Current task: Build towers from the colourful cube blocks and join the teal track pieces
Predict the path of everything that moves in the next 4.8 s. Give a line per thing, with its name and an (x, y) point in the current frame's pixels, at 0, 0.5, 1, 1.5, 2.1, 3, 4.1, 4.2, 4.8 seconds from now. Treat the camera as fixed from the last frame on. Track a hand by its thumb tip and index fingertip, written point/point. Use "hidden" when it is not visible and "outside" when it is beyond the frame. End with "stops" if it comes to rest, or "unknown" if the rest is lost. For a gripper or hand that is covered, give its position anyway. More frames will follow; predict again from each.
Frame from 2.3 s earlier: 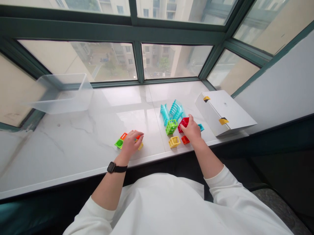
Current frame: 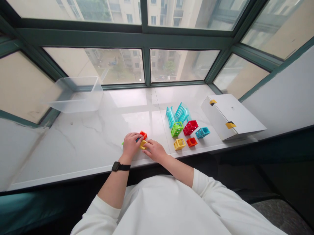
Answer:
yellow cube block: (143, 144) (153, 142) (154, 143) (152, 145) (152, 147) (160, 144) (179, 140) (180, 139) (182, 140)
left hand: (143, 137)/(144, 138) (142, 137)/(143, 137) (152, 144)/(151, 138) (153, 144)/(152, 141) (153, 144)/(151, 144) (158, 153)/(155, 142) (180, 146)/(176, 137) stops
right hand: (143, 152)/(143, 149) (156, 142)/(154, 144) (157, 145)/(157, 142) (154, 149)/(154, 142) (155, 147)/(153, 144) (164, 146)/(162, 145) (185, 147)/(183, 134) (184, 146)/(182, 135) (182, 146)/(182, 136)

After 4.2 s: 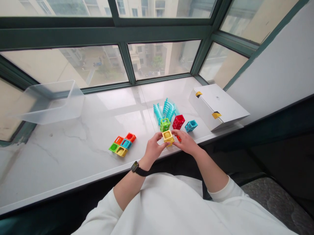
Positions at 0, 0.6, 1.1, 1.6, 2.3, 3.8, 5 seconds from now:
orange cube block: (131, 138) (131, 138) (131, 138) (131, 138) (131, 138) (140, 138) (138, 137)
left hand: (170, 142)/(165, 135) (171, 143)/(167, 135) (170, 143)/(167, 135) (170, 144)/(167, 136) (127, 139)/(127, 137) (131, 140)/(134, 140) (134, 138)/(137, 137)
right hand: (173, 143)/(170, 131) (172, 142)/(170, 132) (173, 143)/(170, 134) (173, 142)/(170, 135) (174, 143)/(172, 131) (143, 141)/(141, 140) (142, 140)/(143, 135)

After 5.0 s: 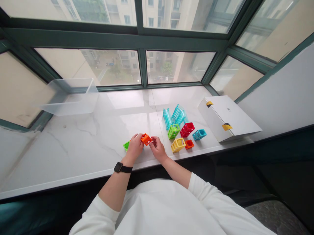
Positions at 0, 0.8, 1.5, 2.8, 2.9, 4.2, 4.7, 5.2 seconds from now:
orange cube block: (146, 139) (158, 143) (187, 138) (193, 142) stops
left hand: (142, 140)/(146, 139) (147, 145)/(152, 135) (185, 143)/(186, 134) (191, 145)/(189, 142) (192, 145)/(190, 142) (190, 140)/(189, 134) (139, 137)/(140, 134) (135, 142)/(135, 138)
right hand: (150, 143)/(151, 138) (162, 150)/(165, 134) (198, 145)/(200, 139) (188, 147)/(191, 146) (189, 147)/(191, 146) (190, 146)/(193, 147) (187, 146)/(191, 146) (190, 148)/(193, 143)

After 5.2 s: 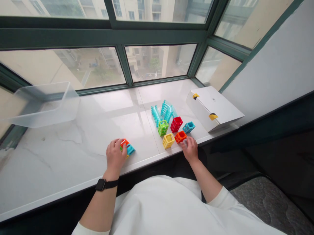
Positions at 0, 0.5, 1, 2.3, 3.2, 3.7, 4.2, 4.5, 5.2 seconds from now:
blue cube block: (130, 149) (130, 149) (136, 149) (140, 143) (137, 144) (139, 144) (143, 145) (155, 140) (172, 124)
left hand: (124, 144)/(124, 140) (128, 143)/(132, 140) (129, 144)/(134, 138) (134, 144)/(139, 139) (134, 145)/(139, 141) (137, 145)/(141, 144) (134, 142)/(138, 139) (152, 150)/(148, 137) (172, 130)/(168, 120)
right hand: (181, 142)/(184, 137) (176, 156)/(170, 154) (140, 152)/(135, 150) (146, 146)/(144, 144) (142, 149)/(142, 144) (139, 152)/(141, 143) (141, 153)/(143, 141) (158, 145)/(158, 136) (194, 131)/(200, 127)

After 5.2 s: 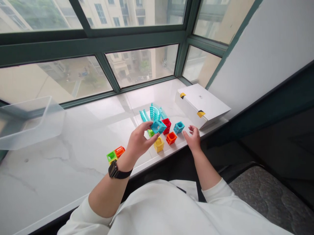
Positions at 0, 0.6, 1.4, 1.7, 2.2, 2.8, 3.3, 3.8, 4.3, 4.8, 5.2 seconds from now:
blue cube block: (158, 127) (176, 115) (184, 120) (184, 121) (183, 122) (182, 122) stops
orange cube block: (120, 151) (120, 151) (120, 151) (120, 151) (120, 151) (120, 151) (120, 151) (120, 151) (120, 151) (120, 151) (128, 150)
left hand: (158, 134)/(153, 124) (176, 121)/(172, 113) (183, 125)/(179, 121) (183, 125)/(179, 121) (182, 126)/(178, 122) (181, 126)/(177, 122) (180, 125)/(177, 123) (172, 116)/(171, 115) (111, 147)/(112, 144) (122, 149)/(125, 149) (124, 149)/(127, 149)
right hand: (184, 130)/(190, 126) (177, 131)/(181, 129) (177, 131)/(180, 130) (177, 131)/(179, 130) (177, 131)/(180, 130) (177, 131)/(179, 130) (177, 131)/(179, 130) (177, 131)/(180, 130) (188, 130)/(195, 123) (140, 158)/(136, 157) (128, 152)/(131, 155)

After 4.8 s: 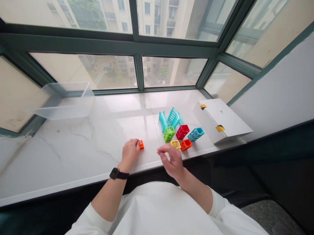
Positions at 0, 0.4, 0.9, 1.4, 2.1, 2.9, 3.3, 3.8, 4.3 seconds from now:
orange cube block: (141, 145) (142, 145) (148, 142) (146, 144) (145, 144) (155, 146) (171, 139) (182, 137) (189, 139)
left hand: (138, 143)/(139, 144) (140, 144)/(142, 144) (140, 141)/(141, 141) (144, 145)/(146, 141) (142, 146)/(146, 139) (144, 143)/(145, 146) (169, 150)/(163, 136) (180, 142)/(178, 132) (186, 143)/(186, 136)
right hand: (161, 154)/(157, 152) (142, 147)/(144, 150) (151, 142)/(150, 144) (151, 143)/(149, 144) (147, 147)/(147, 144) (155, 155)/(159, 143) (169, 146)/(176, 138) (195, 147)/(203, 140) (181, 147)/(187, 142)

